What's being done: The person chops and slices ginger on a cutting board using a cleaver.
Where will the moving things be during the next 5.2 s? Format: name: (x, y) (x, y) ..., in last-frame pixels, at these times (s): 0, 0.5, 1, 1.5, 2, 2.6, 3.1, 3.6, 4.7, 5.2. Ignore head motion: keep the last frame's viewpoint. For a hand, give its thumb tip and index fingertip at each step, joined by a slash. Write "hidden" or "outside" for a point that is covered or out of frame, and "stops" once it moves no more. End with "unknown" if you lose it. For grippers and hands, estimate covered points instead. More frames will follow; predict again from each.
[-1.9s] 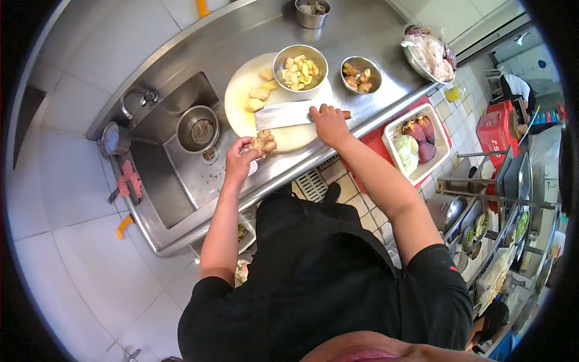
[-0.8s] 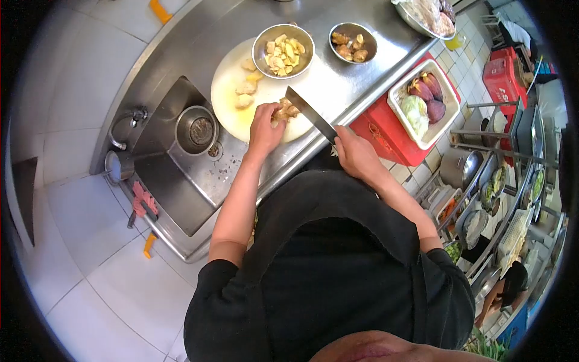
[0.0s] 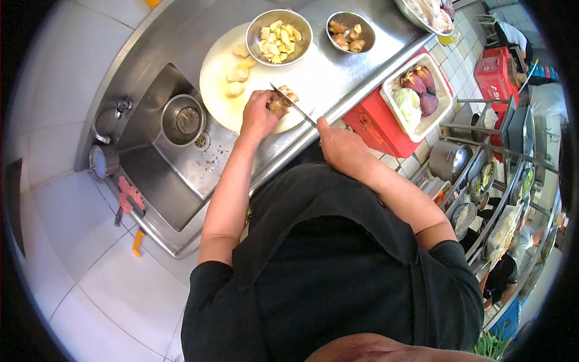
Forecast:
cleaver with wooden handle: (295, 106) (295, 100) (298, 110) (296, 109) (298, 113) (295, 114) (298, 114) (299, 117) (297, 42) (305, 28)
knobby ginger root: (280, 101) (278, 105) (278, 109) (277, 112) (275, 109) (273, 111) (273, 111) (272, 112) (269, 107) (271, 103)
left hand: (282, 108)/(275, 94) (282, 110)/(276, 98) (282, 110)/(273, 104) (281, 111)/(275, 104) (276, 112)/(273, 103) (275, 111)/(274, 103) (276, 115)/(275, 103) (273, 116)/(271, 105) (273, 110)/(264, 100) (272, 103)/(260, 99)
right hand: (329, 136)/(327, 129) (324, 123)/(322, 115) (331, 142)/(329, 131) (323, 135)/(323, 125) (332, 146)/(327, 134) (324, 138)/(317, 125) (327, 147)/(322, 131) (326, 151)/(323, 135) (336, 59)/(334, 55) (332, 33)/(326, 34)

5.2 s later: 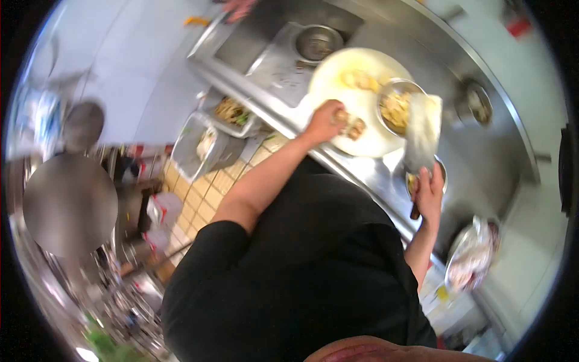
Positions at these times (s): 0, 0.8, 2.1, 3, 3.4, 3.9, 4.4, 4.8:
cleaver with wooden handle: (422, 138) (412, 122) (461, 217) (463, 222) (458, 217) (452, 213) (454, 237) (444, 242)
left hand: (342, 119)/(342, 106) (344, 114)/(341, 104) (333, 110)/(333, 100) (333, 116)/(330, 106) stops
right hand: (423, 165)/(421, 159) (416, 148)/(412, 145) (448, 233)/(447, 228) (449, 238)/(448, 234) (446, 234)/(445, 229) (440, 232)/(444, 223) (440, 252)/(438, 251) (434, 253)/(432, 250)

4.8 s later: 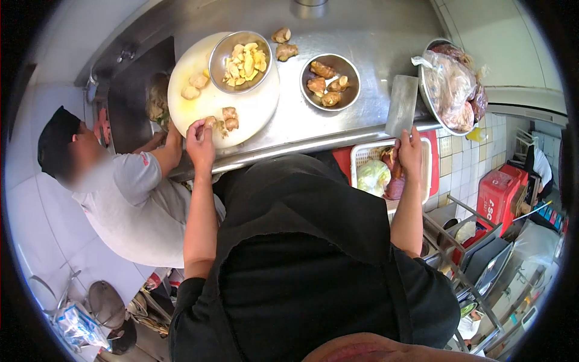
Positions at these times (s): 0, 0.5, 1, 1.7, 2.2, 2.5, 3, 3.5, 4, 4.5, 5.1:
cleaver with wooden handle: (402, 109) (394, 99) stops
left hand: (207, 125)/(204, 120) (207, 124)/(203, 119) (206, 124)/(202, 119) (206, 125)/(202, 119) (207, 125)/(202, 120) (207, 125)/(202, 120) (207, 125)/(203, 120) (208, 124)/(202, 119) (209, 124)/(202, 116) (224, 132)/(221, 111) (225, 130)/(224, 124)
right hand: (404, 126)/(400, 126) (391, 113)/(387, 116) stops

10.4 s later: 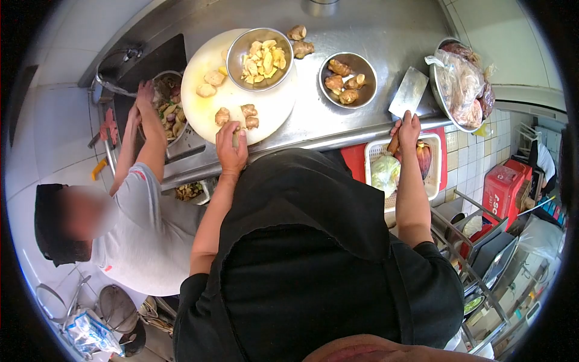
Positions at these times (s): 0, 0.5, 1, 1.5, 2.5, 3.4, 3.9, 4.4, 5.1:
cleaver with wooden handle: (408, 96) (408, 95) (408, 95) (408, 96) (408, 96) (408, 96) (408, 96) (412, 99) (356, 121)
right hand: (408, 108)/(403, 112) (408, 109)/(402, 112) (408, 109)/(402, 112) (408, 109)/(402, 112) (409, 109)/(402, 112) (409, 109)/(403, 112) (409, 109)/(403, 112) (410, 113)/(405, 115) (367, 145)/(369, 145)

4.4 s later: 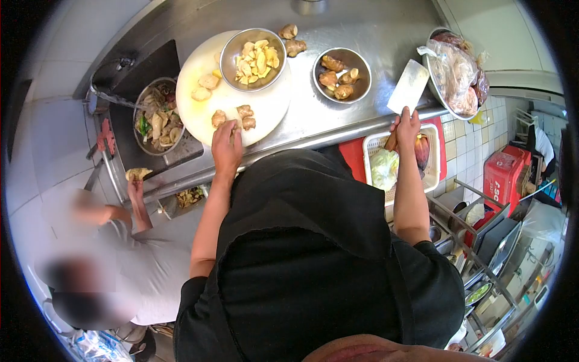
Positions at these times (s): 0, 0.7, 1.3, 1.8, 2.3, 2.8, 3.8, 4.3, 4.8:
cleaver with wooden handle: (407, 91) (353, 115) (329, 116) (343, 105) (340, 112) (348, 113) (288, 120) (288, 115) (330, 120)
two-lobed ginger chunk: (247, 117) (247, 117) (247, 117) (247, 117) (247, 117) (247, 117) (256, 115) (254, 107) (246, 125)
small ginger trimmings: (234, 132) (237, 132) (230, 126) (227, 132) (304, 109) (321, 112) stops
left hand: (239, 131)/(235, 119) (241, 126)/(241, 122) (240, 115)/(240, 114) (221, 124)/(224, 119) (310, 106)/(311, 105) (241, 114)/(252, 103) (257, 120)/(252, 116) (259, 116)/(252, 119) (249, 98)/(238, 84)
right hand: (405, 105)/(401, 107) (365, 139)/(367, 138) (350, 135)/(354, 136) (360, 124)/(361, 127) (359, 130)/(364, 130) (366, 133)/(369, 131) (315, 138)/(319, 135) (316, 134)/(320, 131) (354, 142)/(357, 140)

